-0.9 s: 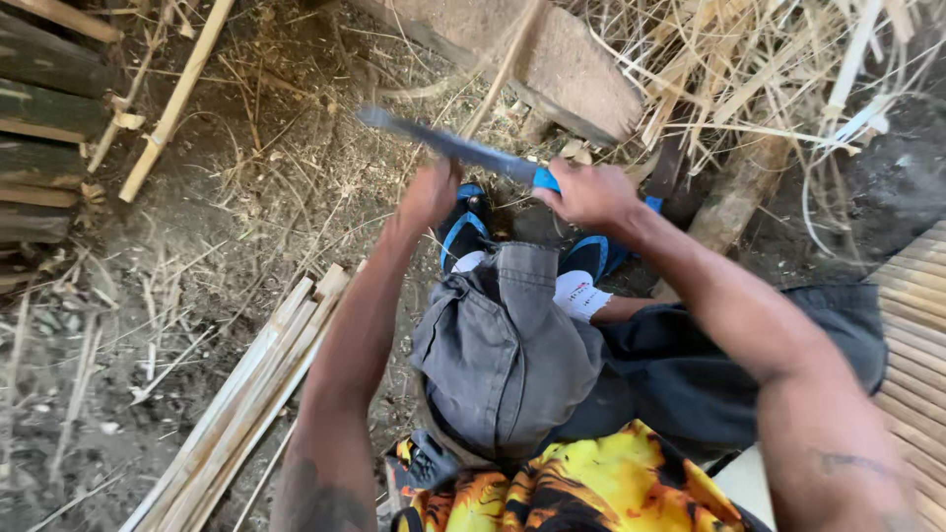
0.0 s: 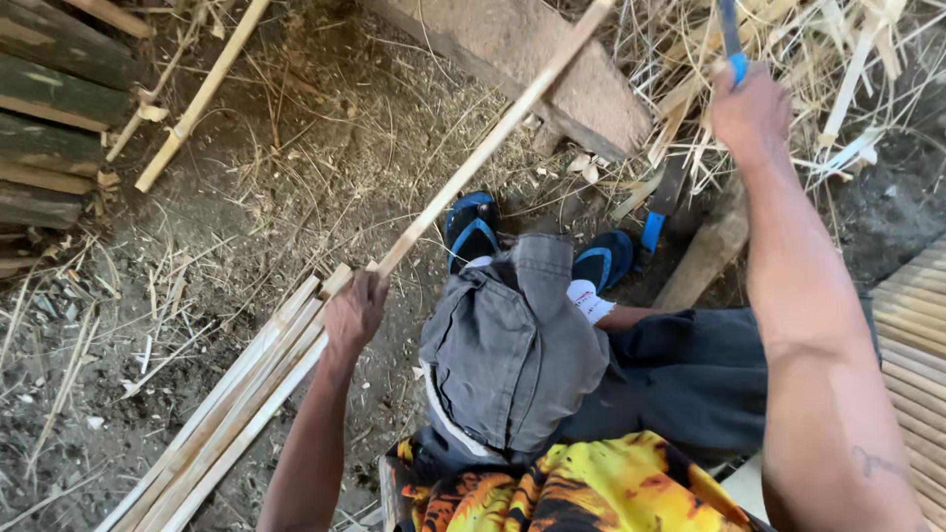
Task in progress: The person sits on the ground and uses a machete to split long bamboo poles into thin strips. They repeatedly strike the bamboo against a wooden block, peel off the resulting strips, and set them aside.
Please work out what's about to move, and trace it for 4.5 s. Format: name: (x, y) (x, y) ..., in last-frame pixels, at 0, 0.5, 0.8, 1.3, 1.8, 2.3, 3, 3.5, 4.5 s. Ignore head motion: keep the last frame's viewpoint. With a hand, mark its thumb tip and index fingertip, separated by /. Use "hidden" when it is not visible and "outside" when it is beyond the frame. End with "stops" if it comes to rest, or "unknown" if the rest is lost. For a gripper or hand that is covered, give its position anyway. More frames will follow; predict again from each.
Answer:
machete with blue handle: (730, 33) (570, 75) (497, 148) (519, 138) (553, 73) (546, 91) (617, 88) (719, 48) (716, 52)
long thin bamboo strip: (488, 145) (493, 135) (494, 133) (480, 142) (494, 128) (475, 145) (534, 107) (485, 143) (462, 155)
left hand: (387, 275)/(375, 274) (406, 250)/(399, 255) (410, 246)/(401, 248) (383, 258)/(371, 277) (396, 233)/(398, 221) (369, 268)/(370, 260) (493, 151)/(493, 129) (384, 263)/(381, 269) (351, 295)/(344, 300)
right hand: (712, 73)/(726, 87) (603, 146)/(628, 140) (577, 182)/(598, 165) (597, 167)/(622, 156) (603, 162)/(623, 156) (595, 171)/(616, 169) (613, 162)/(635, 159) (697, 90)/(709, 104) (701, 119)/(714, 120)

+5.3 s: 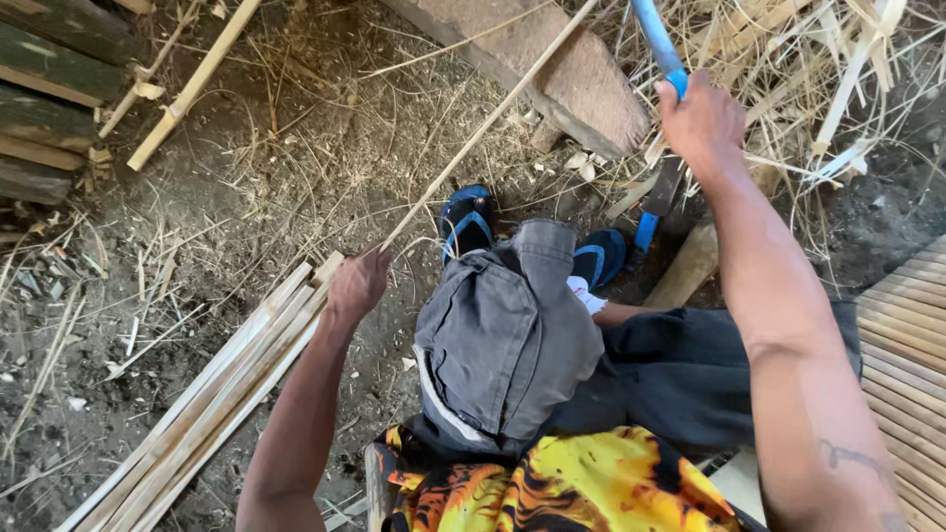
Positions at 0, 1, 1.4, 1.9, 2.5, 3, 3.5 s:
machete with blue handle: (658, 38) (588, 86) (622, 85) (562, 121) (486, 180) (666, 73) (760, 41)
long thin bamboo strip: (473, 140) (494, 145) (503, 151) (498, 143) (502, 155) (495, 137) (499, 128)
left hand: (392, 248)/(390, 255) (461, 211)/(443, 195) (443, 232)/(426, 220) (418, 247)/(399, 242) (437, 231)/(425, 234) (421, 227)/(406, 240) (407, 209)/(408, 235)
right hand: (643, 101)/(663, 113) (601, 172)/(624, 172) (632, 161)/(661, 160) (628, 175)/(649, 169) (571, 229)/(584, 220) (677, 148)/(682, 153) (727, 100)/(739, 115)

